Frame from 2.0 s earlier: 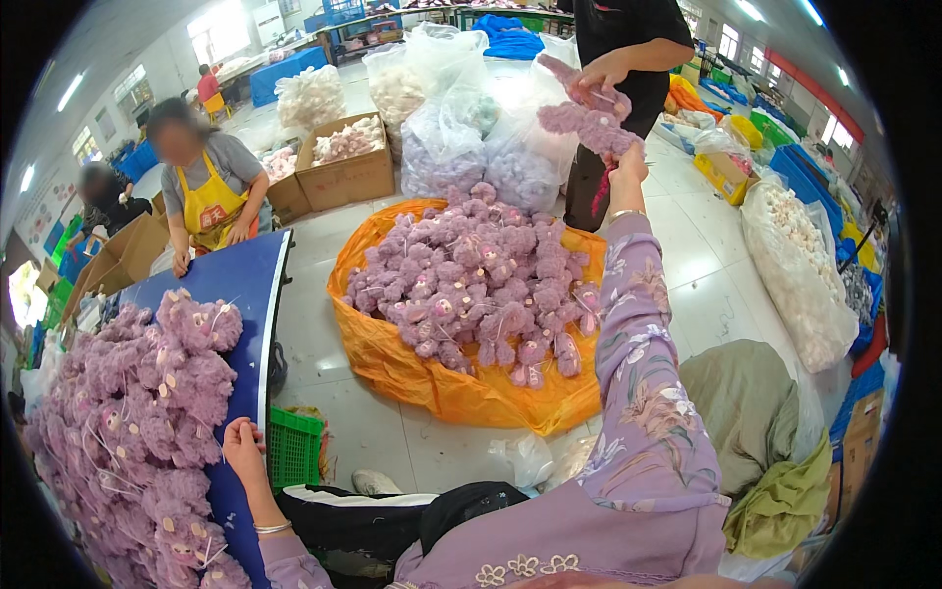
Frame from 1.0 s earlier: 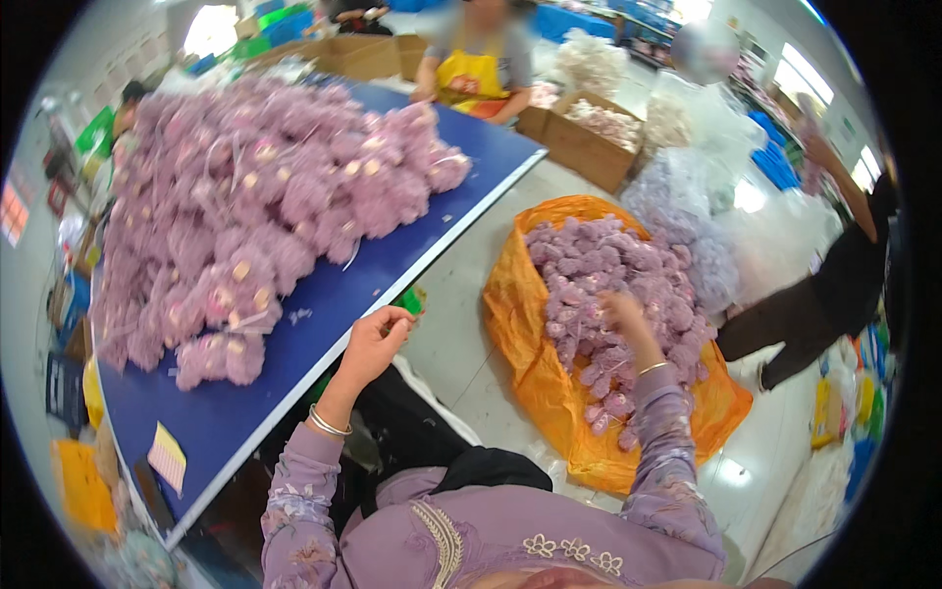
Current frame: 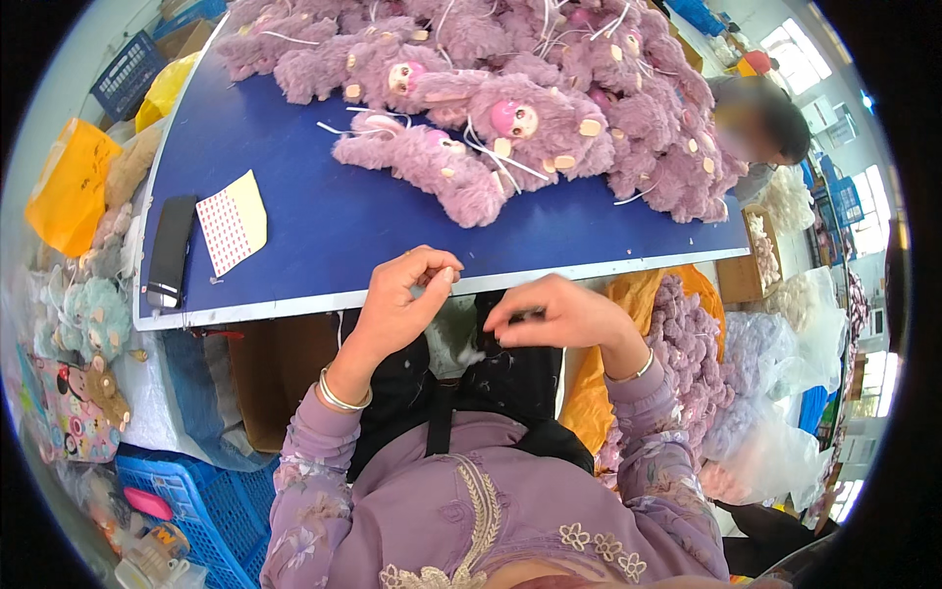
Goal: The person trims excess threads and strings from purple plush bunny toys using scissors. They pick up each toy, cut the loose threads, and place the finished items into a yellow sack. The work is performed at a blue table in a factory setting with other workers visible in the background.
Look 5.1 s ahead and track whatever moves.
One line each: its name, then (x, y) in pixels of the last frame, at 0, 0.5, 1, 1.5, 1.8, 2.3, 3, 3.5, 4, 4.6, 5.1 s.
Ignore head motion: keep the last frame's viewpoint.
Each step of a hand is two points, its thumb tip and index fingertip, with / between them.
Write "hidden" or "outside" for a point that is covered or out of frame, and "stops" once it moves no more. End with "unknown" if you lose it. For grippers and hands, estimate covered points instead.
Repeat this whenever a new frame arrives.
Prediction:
thread snips with pink cord: (524, 317) (561, 217) (563, 208) (561, 208) (555, 204) (467, 345) (513, 343) (636, 385) outside (608, 298) (588, 224)
green and clear snack wrapper: hidden (29, 399) (29, 399) (33, 382) hidden (173, 349) (441, 313) (427, 318) (366, 310) (194, 479) (286, 521)
dark seaweed sheet: hidden hidden hidden hidden hidden (221, 293) (471, 285) (540, 298) (602, 572) (553, 558) (553, 558)
left hand: (449, 271)/(457, 269) (246, 319)/(237, 331) unknown
right hand: (511, 310)/(505, 305) (534, 217)/(531, 221) (538, 209)/(535, 216) (535, 204)/(532, 212) (532, 202)/(531, 210) (417, 330)/(399, 330) (481, 344)/(471, 328) (570, 375)/(576, 368) outside (570, 290)/(556, 270) (556, 229)/(556, 224)

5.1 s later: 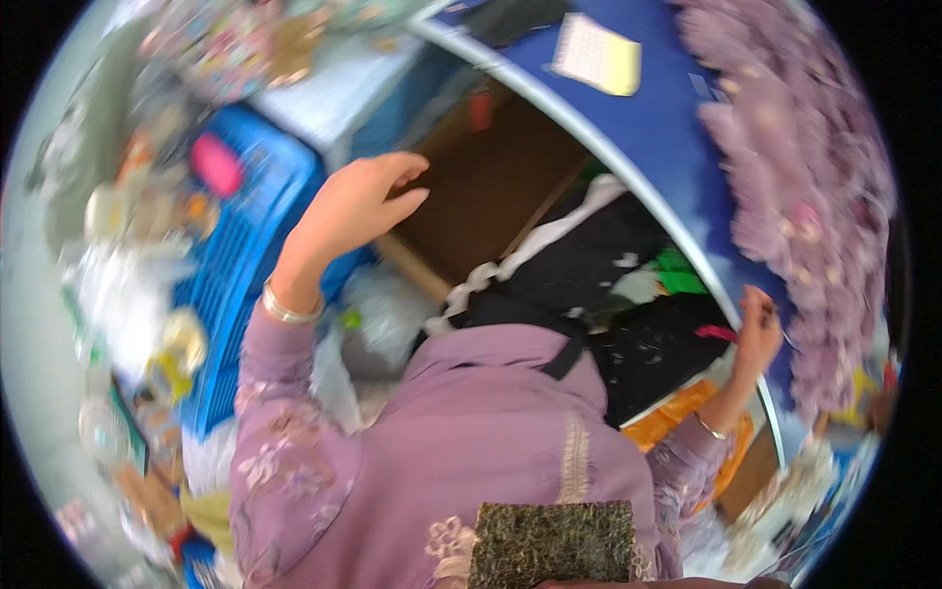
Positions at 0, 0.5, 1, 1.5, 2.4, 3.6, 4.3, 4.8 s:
thread snips with pink cord: (768, 312) (768, 304) (758, 292) (774, 339) (747, 365) (725, 354) (773, 334) (738, 351)
purple plush bunny: (748, 188) (748, 188) (730, 235) (776, 278) (766, 296) (732, 290) (736, 331) (730, 308)
left hand: (411, 197)/(413, 168) (728, 227)/(752, 201) (695, 283)/(727, 251) (730, 305)/(739, 237) (743, 345)/(762, 272) (709, 321)/(723, 263) (691, 352)/(721, 296) (718, 323)/(723, 282)
right hand: (751, 295)/(750, 292) (754, 282)/(751, 283) (746, 282)/(738, 276) (743, 317)/(767, 298) (715, 347)/(733, 322) (715, 340)/(727, 324) (770, 324)/(771, 313) (720, 336)/(720, 322)

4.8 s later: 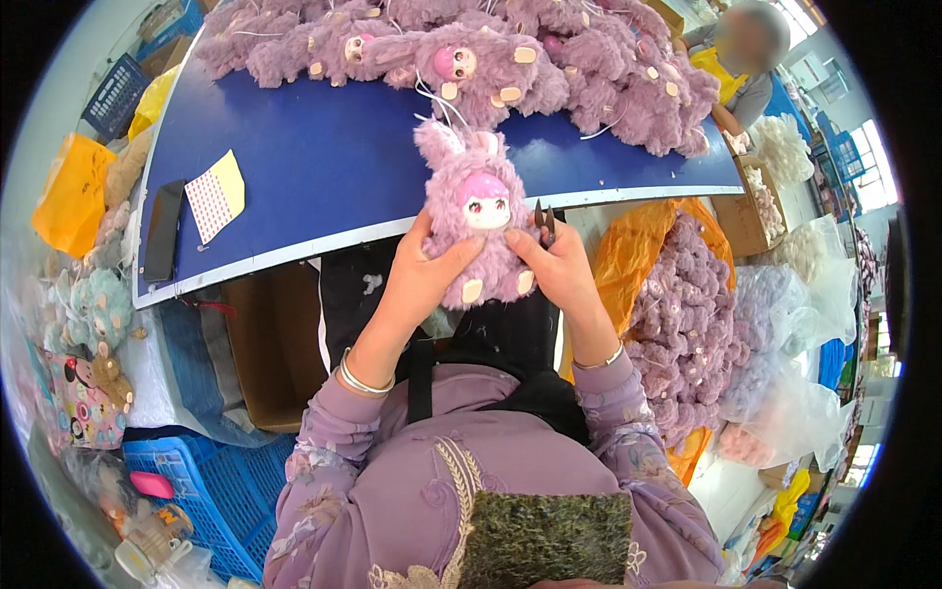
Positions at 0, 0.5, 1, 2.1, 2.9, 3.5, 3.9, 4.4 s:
thread snips with pink cord: (545, 225) (568, 223) (595, 224) hidden (580, 179) hidden hidden hidden
dark seaweed sheet: (546, 539) (546, 539) (546, 539) (546, 539) (546, 539) (546, 539) (483, 348) (474, 319)
purple plush bunny: (478, 218) (495, 206) (541, 229) (730, 266) hidden hidden hidden hidden
purple plush bunny: (480, 71) (480, 71) (480, 71) (480, 71) (458, 134) (425, 20) (409, 39) (412, 37)
purple plush bunny: hidden hidden hidden hidden (417, 73) (433, 102) stops
left hand: (479, 243)/(462, 202) (490, 257)/(477, 211) (515, 274)/(521, 241) (464, 157)/(463, 143) (413, 170)/(406, 103) (377, 70)/(373, 10) (399, 108)/(392, 35) outside
right hand: (507, 241)/(503, 226) (526, 243)/(522, 204) (542, 278)/(537, 212) (722, 273)/(737, 268) (540, 189)/(548, 161) (431, 90)/(437, 68) (428, 77)/(432, 77) (432, 77)/(436, 78)

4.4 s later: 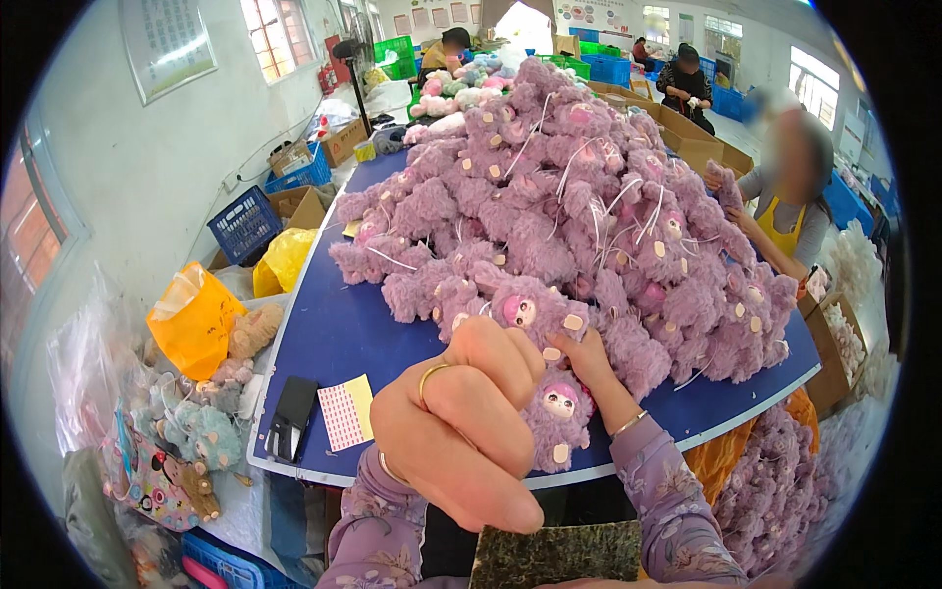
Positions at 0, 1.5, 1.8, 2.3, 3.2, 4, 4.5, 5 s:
dark seaweed sheet: (558, 555) outside outside outside outside hidden hidden hidden
purple plush bunny: (536, 314) (533, 324) (530, 325) (536, 326) (530, 326) (534, 325) (589, 310) (588, 462)
purple plush bunny: (555, 414) (555, 414) (555, 414) (555, 414) (555, 414) (555, 414) (552, 409) (563, 350)
left hand: (522, 538)/(529, 521) (510, 567)/(524, 572) (487, 588)/outside (479, 572)/(470, 588) (523, 581)/(523, 580) (573, 489)/(602, 455) (566, 443)/(566, 437) (567, 506)/(580, 471)
right hand: (549, 336)/(551, 334) (545, 337)/(549, 332) (543, 338)/(545, 333) (548, 339)/(549, 333) (546, 339)/(548, 335) (545, 338)/(548, 335) (615, 323)/(614, 309) (617, 476)/(628, 439)

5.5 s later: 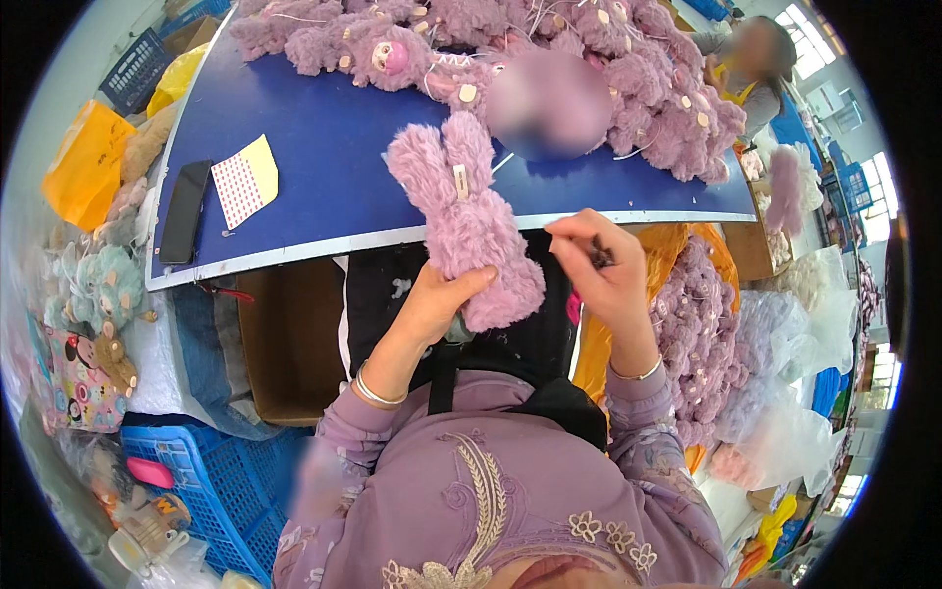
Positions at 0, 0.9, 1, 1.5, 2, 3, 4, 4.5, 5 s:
thread snips with pink cord: (599, 253) (601, 220) (604, 223) (572, 237) (592, 217) (552, 247) (563, 240) (578, 238) (716, 195)
purple plush bunny: (475, 243) (556, 233) (563, 238) (541, 243) (543, 232) (506, 195) (503, 202) (525, 203) (848, 246)
left hand: (492, 273)/(489, 234) (515, 295)/(496, 226) (517, 280)/(488, 213) (534, 279)/(512, 236) (533, 301)/(520, 253) (502, 233)/(482, 203) (486, 231)/(477, 196) (505, 233)/(500, 203) (489, 217)/(494, 201)
right hand: (553, 258)/(549, 230) (554, 241)/(546, 208) (567, 250)/(548, 212) (528, 268)/(531, 222) (547, 227)/(547, 198) (517, 253)/(526, 235) (530, 248)/(536, 239) (546, 244)/(545, 224) (707, 188)/(704, 161)

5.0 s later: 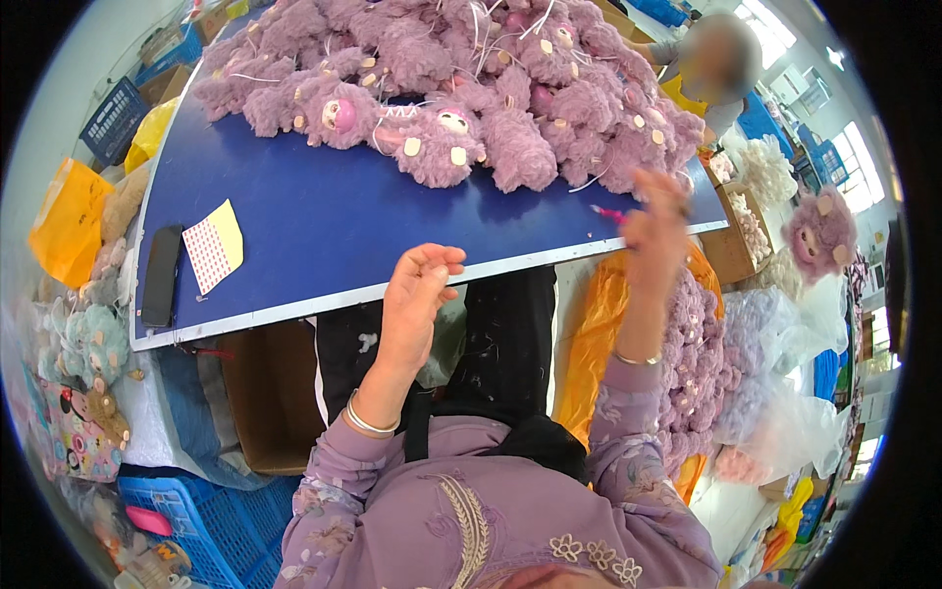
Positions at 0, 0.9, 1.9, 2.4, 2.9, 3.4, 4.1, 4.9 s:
thread snips with pink cord: (670, 211) (552, 266) (542, 227) (590, 231) (525, 249) (482, 226) (489, 241) (473, 240)
purple plush bunny: (517, 147) (486, 245) (490, 290) (474, 299) (464, 303) (460, 287) (462, 312) (444, 292)
left hand: (437, 268)/(441, 251) (498, 273)/(474, 220) (492, 345)/(491, 280) (478, 347)/(474, 282) (475, 346)/(469, 288) (468, 338)/(452, 282) (428, 269)/(437, 283) (403, 252)/(419, 250)
right hand: (659, 205)/(654, 176) (540, 257)/(513, 255) (508, 234)/(502, 233) (555, 247)/(543, 220) (488, 250)/(496, 245) (463, 240)/(472, 241) (453, 255)/(456, 262) (435, 257)/(441, 261)

